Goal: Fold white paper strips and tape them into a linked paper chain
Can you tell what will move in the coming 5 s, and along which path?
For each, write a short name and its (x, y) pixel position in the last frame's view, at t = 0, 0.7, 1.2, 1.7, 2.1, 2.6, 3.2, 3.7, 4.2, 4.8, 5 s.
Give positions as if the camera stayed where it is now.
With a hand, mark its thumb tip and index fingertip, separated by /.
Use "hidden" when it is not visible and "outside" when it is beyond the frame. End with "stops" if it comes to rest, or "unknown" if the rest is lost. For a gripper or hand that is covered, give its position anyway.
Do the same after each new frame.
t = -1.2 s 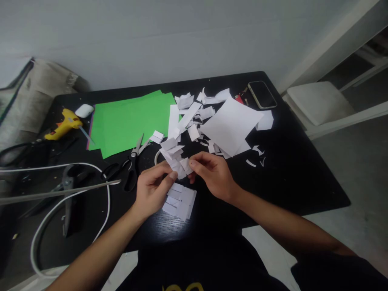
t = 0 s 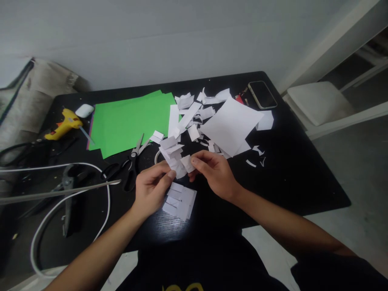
folded white paper strip with tabs: (173, 158) (172, 161) (169, 163) (164, 160) (169, 158) (184, 162) (192, 160) (193, 156) (193, 157) stops
small white paper piece: (188, 163) (189, 163) (189, 160) (193, 150) (189, 150) stops
left hand: (173, 171)/(177, 176) (170, 173)/(172, 180) (165, 171)/(166, 180) (160, 169)/(160, 178) (162, 166)/(162, 177) (178, 170)/(174, 183) (183, 170)/(177, 161) (178, 167)/(180, 166) (183, 172)/(182, 168) (179, 167)/(172, 162) (179, 166)/(170, 161)
right hand: (189, 158)/(189, 165) (191, 157)/(192, 165) (194, 154)/(194, 160) (200, 143)/(199, 149) (197, 148)/(197, 143) (188, 164)/(185, 148) (184, 168)/(192, 158) (184, 166)/(190, 157) (183, 167)/(189, 158) (182, 169)/(191, 158) (186, 161)/(190, 154)

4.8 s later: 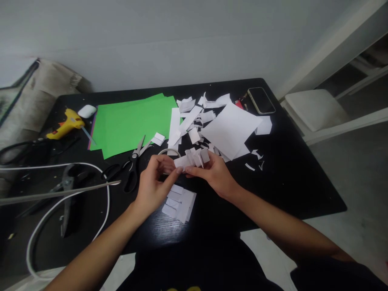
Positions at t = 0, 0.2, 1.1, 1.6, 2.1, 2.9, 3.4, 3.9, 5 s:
folded white paper strip with tabs: (192, 160) (191, 160) (189, 173) (185, 171) (181, 171) (175, 173) (175, 173) (175, 175) (178, 176)
left hand: (180, 169)/(173, 164) (180, 169)/(171, 163) (177, 168)/(176, 162) (183, 174)/(177, 171) (178, 169)/(169, 170) (176, 173)/(173, 166) (175, 173)/(174, 169) (177, 176)/(178, 173) (183, 176)/(175, 167)
right hand: (183, 171)/(191, 161) (187, 164)/(191, 157) (181, 177)/(188, 165) (183, 175)/(190, 168) (182, 177)/(185, 161) (183, 175)/(183, 166) (186, 171)/(181, 172) (185, 174)/(186, 176) (178, 194)/(174, 168)

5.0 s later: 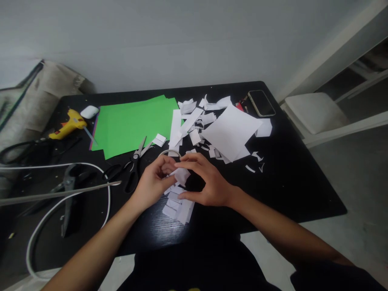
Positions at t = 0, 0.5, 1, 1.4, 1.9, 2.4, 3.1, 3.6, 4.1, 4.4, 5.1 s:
folded white paper strip with tabs: (179, 177) (183, 171) (183, 170) (181, 170) (181, 170) (181, 166) (179, 167) (180, 168) (178, 179) stops
left hand: (184, 177)/(176, 167) (183, 173)/(177, 168) (181, 171)/(176, 167) (180, 169)/(177, 162) (179, 169)/(176, 160) (173, 163)/(176, 160) (180, 166)/(176, 161) (181, 168)/(177, 163) (182, 169)/(181, 174) (180, 168)/(178, 173) (182, 172)/(180, 178)
right hand: (179, 195)/(175, 168) (186, 168)/(190, 167) (186, 170)/(190, 165) (184, 174)/(185, 163) (186, 171)/(188, 157) (188, 164)/(193, 153) (189, 168)/(191, 153) (188, 166)/(190, 154) (183, 174)/(185, 169) (183, 173)/(184, 170) (185, 176)/(184, 179)

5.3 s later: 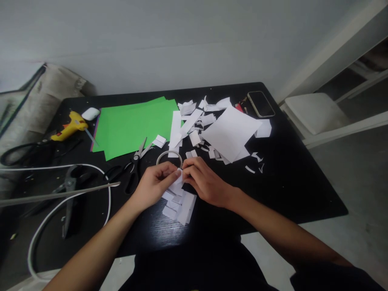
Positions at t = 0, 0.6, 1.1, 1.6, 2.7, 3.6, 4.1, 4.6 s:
folded white paper strip with tabs: (176, 183) (174, 180) (177, 179) (183, 176) (185, 178) stops
left hand: (181, 172)/(179, 179) (179, 168)/(175, 177) (178, 166)/(175, 171) (181, 174)/(176, 170) (177, 172)/(178, 173) (178, 173)/(179, 172) (178, 174)/(177, 174) (177, 173)/(176, 174)
right hand: (186, 177)/(185, 182) (189, 176)/(186, 182) (186, 172)/(186, 167) (185, 169)/(186, 171) (184, 171)/(186, 174) (184, 173)/(185, 176) (185, 173)/(188, 177) (185, 172)/(189, 176)

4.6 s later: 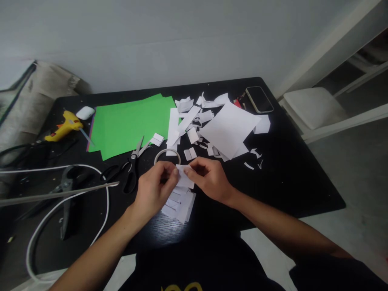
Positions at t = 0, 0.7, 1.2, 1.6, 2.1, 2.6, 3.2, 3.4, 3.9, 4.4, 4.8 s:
folded white paper strip with tabs: (184, 178) (181, 178) (184, 172) (180, 182) (180, 171) (177, 171) (187, 163) (187, 166) (184, 169) (188, 176) (183, 174)
left hand: (175, 171)/(174, 172) (173, 165)/(173, 171) (154, 155)/(155, 163) (172, 165)/(169, 175) (164, 164)/(172, 158) (178, 170)/(174, 157) (181, 171)/(176, 159) (181, 172)/(176, 163) (177, 172)/(173, 164) (183, 180)/(180, 172) (175, 173)/(174, 166)
right hand: (184, 170)/(188, 174) (181, 171)/(186, 174) (185, 166)/(190, 171) (180, 174)/(186, 177) (183, 166)/(182, 165) (181, 173)/(184, 146) (191, 158)/(198, 164) (187, 163)/(191, 161) (189, 163)/(190, 158) (182, 175)/(181, 167) (190, 167)/(186, 166)

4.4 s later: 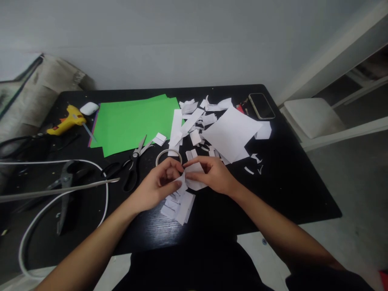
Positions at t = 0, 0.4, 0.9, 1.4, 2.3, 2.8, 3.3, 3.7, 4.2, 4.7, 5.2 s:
folded white paper strip with tabs: (189, 177) (185, 175) (182, 173) (185, 173) (182, 173) (185, 171) (184, 170) (185, 171) (187, 171) (188, 171) (187, 176)
left hand: (184, 181)/(182, 173) (177, 173)/(176, 166) (176, 173)/(177, 170) (179, 171)/(177, 179) (183, 171)/(178, 176) (184, 176)/(179, 183) (183, 175)/(176, 183) (184, 175)/(179, 181) (185, 175)/(180, 179) (187, 173)/(183, 179) (182, 170)/(176, 179)
right hand: (184, 176)/(183, 168) (191, 168)/(188, 168) (189, 177)/(187, 168) (192, 167)/(186, 156) (183, 184)/(183, 162) (185, 175)/(190, 158) (184, 175)/(186, 165) (187, 167)/(186, 164) (181, 180)/(187, 160) (189, 162)/(193, 159) (187, 163)/(194, 160)

